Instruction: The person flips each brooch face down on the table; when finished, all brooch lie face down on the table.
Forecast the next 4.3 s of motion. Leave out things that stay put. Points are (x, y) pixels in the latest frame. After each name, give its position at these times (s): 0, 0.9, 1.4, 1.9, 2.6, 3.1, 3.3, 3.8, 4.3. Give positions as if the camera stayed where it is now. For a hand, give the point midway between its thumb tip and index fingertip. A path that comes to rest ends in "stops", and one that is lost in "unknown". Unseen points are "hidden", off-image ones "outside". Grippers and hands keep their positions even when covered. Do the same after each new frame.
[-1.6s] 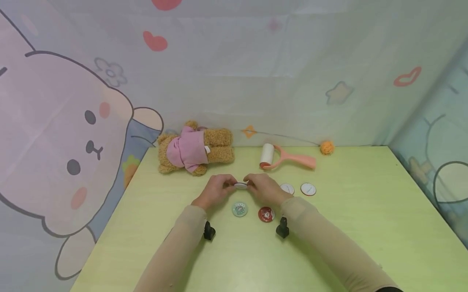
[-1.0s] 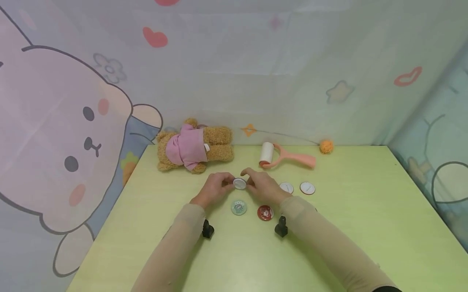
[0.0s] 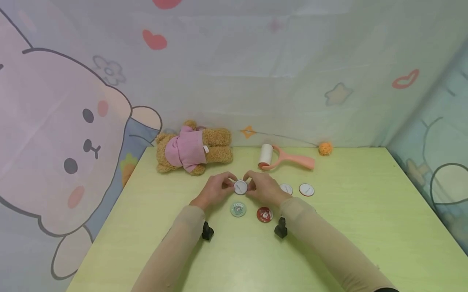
left hand: (235, 182) (235, 185) (236, 187) (236, 186) (240, 181) (256, 188) (265, 193) (283, 203) (296, 210)
right hand: (243, 185) (241, 185) (242, 186) (243, 185) (252, 183) (270, 186) (277, 191) (294, 199) (302, 209)

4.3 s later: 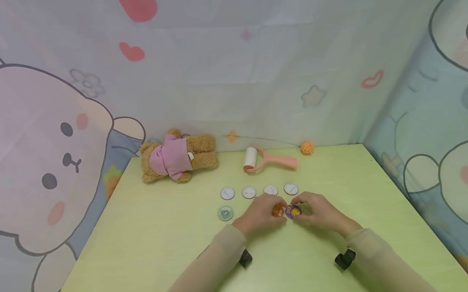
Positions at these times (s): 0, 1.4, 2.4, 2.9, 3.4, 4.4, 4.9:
left hand: (281, 209) (284, 210) (284, 210) (284, 207) (284, 206) (284, 202) (283, 198)
right hand: (287, 207) (289, 209) (289, 208) (290, 208) (290, 206) (291, 201) (292, 198)

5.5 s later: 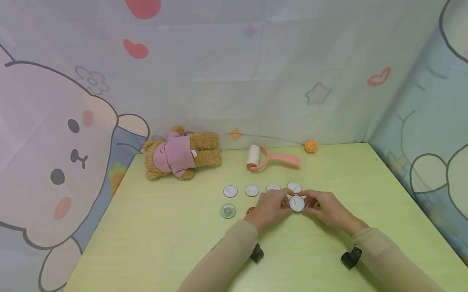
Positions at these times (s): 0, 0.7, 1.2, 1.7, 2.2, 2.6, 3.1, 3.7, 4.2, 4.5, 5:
left hand: (288, 199) (290, 204) (290, 204) (291, 203) (290, 202) (282, 203) (272, 207) stops
right hand: (294, 200) (296, 204) (297, 204) (297, 203) (297, 199) (286, 201) (278, 206) stops

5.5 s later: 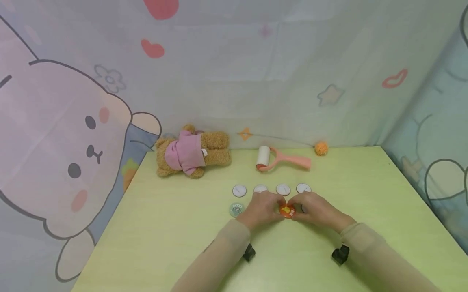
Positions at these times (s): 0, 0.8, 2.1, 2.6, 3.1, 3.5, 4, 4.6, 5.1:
left hand: (280, 207) (279, 206) (278, 198) (277, 196) (277, 197) (279, 200) (280, 203) stops
right hand: (285, 209) (286, 209) (286, 199) (286, 198) (285, 198) (284, 201) (285, 204) stops

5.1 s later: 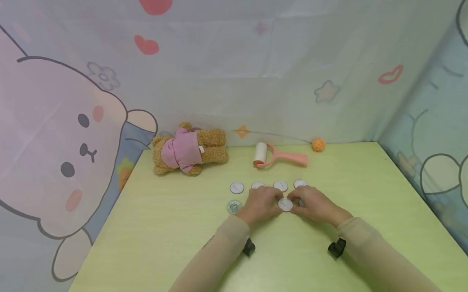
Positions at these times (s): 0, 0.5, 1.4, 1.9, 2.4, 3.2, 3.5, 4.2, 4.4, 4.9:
left hand: (278, 201) (274, 197) (258, 205) stops
right hand: (284, 202) (276, 198) (264, 204) stops

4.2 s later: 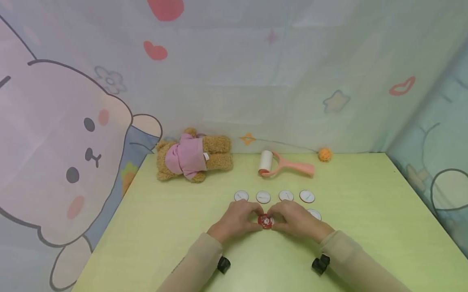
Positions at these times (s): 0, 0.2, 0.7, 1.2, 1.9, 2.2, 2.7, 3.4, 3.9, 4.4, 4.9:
red brooch: (265, 221) (266, 221) (266, 217) (266, 213) (267, 212) (267, 212) (266, 214) stops
left hand: (259, 217) (260, 216) (259, 215) (258, 211) (259, 207) (259, 205) (259, 208) (260, 213) (259, 214) (258, 212) (247, 208)
right hand: (264, 218) (265, 218) (266, 215) (266, 211) (266, 204) (266, 206) (264, 209) (266, 211) (266, 212) (267, 212) (262, 209)

